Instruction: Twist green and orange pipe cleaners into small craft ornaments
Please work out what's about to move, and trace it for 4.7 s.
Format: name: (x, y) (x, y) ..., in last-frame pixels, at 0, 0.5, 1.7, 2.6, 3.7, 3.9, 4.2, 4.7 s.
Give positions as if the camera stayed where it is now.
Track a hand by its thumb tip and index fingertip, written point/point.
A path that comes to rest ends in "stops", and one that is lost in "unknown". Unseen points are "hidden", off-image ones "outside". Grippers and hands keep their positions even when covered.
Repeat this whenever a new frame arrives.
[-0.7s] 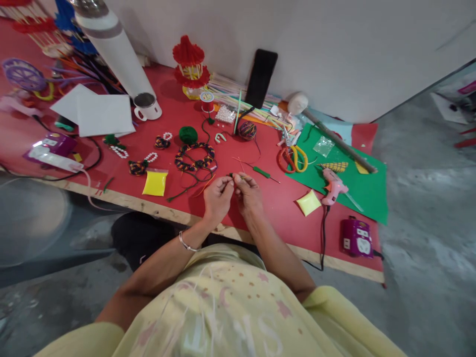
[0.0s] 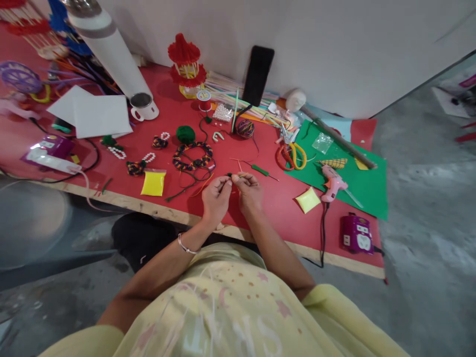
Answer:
thin orange pipe cleaner with green wrapping: (231, 178) (232, 178) (236, 177) (243, 181) (257, 187) (256, 185) (253, 188) (252, 191)
left hand: (232, 181)/(232, 181) (232, 182)/(234, 182) (233, 178)/(232, 179) (230, 184)/(229, 172) (257, 187)/(254, 188) (253, 185)/(251, 187) (252, 187)/(252, 190) (253, 193)/(257, 196)
right hand: (234, 177)/(240, 175) (234, 178)/(241, 175) (238, 180)/(244, 164) (250, 183)/(256, 165) (265, 179)/(260, 178) (258, 187)/(256, 187) (257, 190)/(260, 186) (255, 194)/(258, 186)

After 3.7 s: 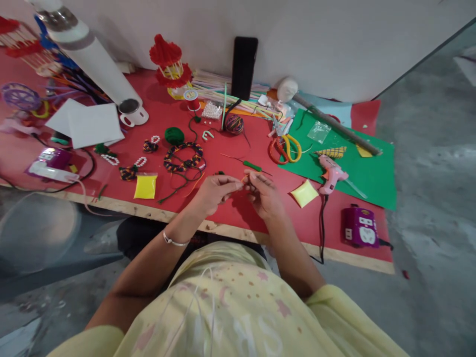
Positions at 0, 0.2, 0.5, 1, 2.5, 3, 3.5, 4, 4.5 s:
left hand: (243, 184)/(242, 185) (238, 182)/(238, 184) (239, 184)/(241, 187) (240, 191)/(245, 193) (236, 196)/(236, 197) (233, 196)/(236, 197) (232, 190)/(228, 191) (234, 195)/(229, 193) (233, 194)/(231, 192)
right hand: (250, 175)/(247, 174) (245, 184)/(244, 183) (243, 187)/(247, 182) (243, 191)/(247, 182) (243, 184)/(242, 188) (240, 189)/(242, 183) (240, 197)/(244, 175) (240, 189)/(242, 174) (241, 186)/(245, 175)

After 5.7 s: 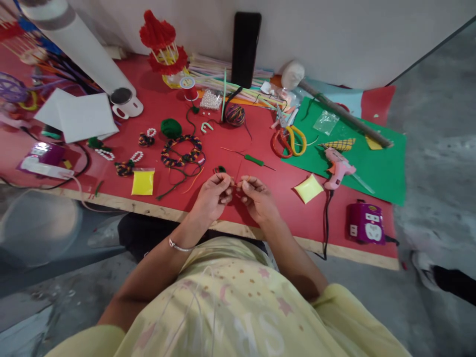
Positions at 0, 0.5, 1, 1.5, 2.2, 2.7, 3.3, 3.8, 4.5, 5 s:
thin orange pipe cleaner with green wrapping: (236, 182) (234, 185) (239, 185) (237, 189) (234, 189) (235, 194) (239, 193) (234, 194) (238, 181) (224, 188)
left hand: (233, 179)/(227, 181) (233, 178)/(228, 172) (234, 185)/(231, 173) (221, 185)/(221, 174) (231, 177)/(229, 185) (232, 178)/(226, 186) (235, 195)/(237, 185) (228, 186)/(228, 186) (236, 182)/(228, 187) (207, 182)/(207, 174)
right hand: (243, 184)/(244, 179) (236, 189)/(238, 185) (238, 185)/(239, 188) (233, 186)/(234, 194) (237, 187)/(236, 193) (237, 190)/(235, 194) (241, 189)/(243, 196) (241, 190)/(242, 194) (237, 179)/(242, 192) (233, 168)/(238, 192)

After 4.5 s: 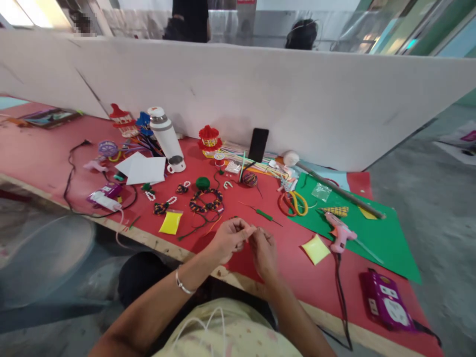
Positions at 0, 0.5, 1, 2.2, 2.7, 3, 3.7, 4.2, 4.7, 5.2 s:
thin orange pipe cleaner with green wrapping: (253, 230) (243, 233) (242, 238) (239, 240) (235, 235) (238, 236) (241, 243) (237, 235) (242, 230) (239, 229)
left hand: (253, 229)/(245, 234) (234, 226)/(232, 221) (245, 258)/(246, 221) (227, 240)/(227, 245) (213, 225)/(211, 231) (204, 229)/(197, 239) (237, 242)/(238, 249) (232, 230)/(233, 240) (231, 230)/(233, 229) (233, 227)/(230, 228)
right hand: (251, 229)/(255, 242) (251, 218)/(252, 239) (241, 235)/(252, 249) (240, 243)/(243, 254) (234, 242)/(233, 250) (243, 240)/(241, 242) (235, 247)/(237, 255) (241, 236)/(242, 243) (250, 230)/(250, 236) (246, 230)/(244, 234)

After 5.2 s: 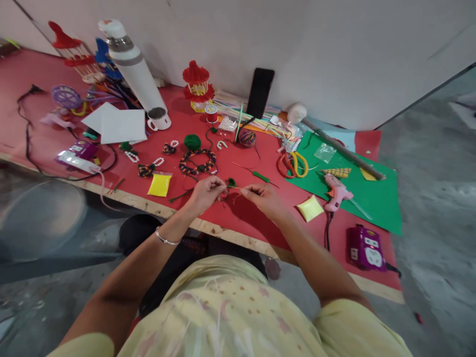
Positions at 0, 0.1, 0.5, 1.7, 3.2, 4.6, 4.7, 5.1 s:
thin orange pipe cleaner with green wrapping: (234, 188) (236, 188) (237, 189) (239, 189) (241, 192) stops
left hand: (228, 187)/(225, 189) (230, 190)/(229, 187) (233, 193)/(233, 192) (238, 187)/(234, 193) (244, 196)/(239, 201) (245, 196)/(242, 201) (246, 196)/(242, 204) (243, 198)/(239, 204)

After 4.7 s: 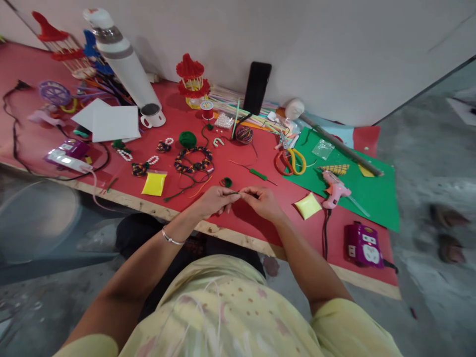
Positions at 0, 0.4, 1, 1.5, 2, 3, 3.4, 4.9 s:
left hand: (242, 195)/(239, 203) (240, 197)/(236, 203) (243, 197)/(237, 202) (236, 193)/(234, 200) (237, 196)/(230, 208) (239, 202)/(236, 214) (239, 203)/(238, 215) (238, 206)/(239, 204)
right hand: (240, 194)/(238, 197) (243, 191)/(242, 197) (244, 193)/(243, 197) (262, 187)/(267, 178) (236, 197)/(242, 199) (240, 194)/(247, 195) stops

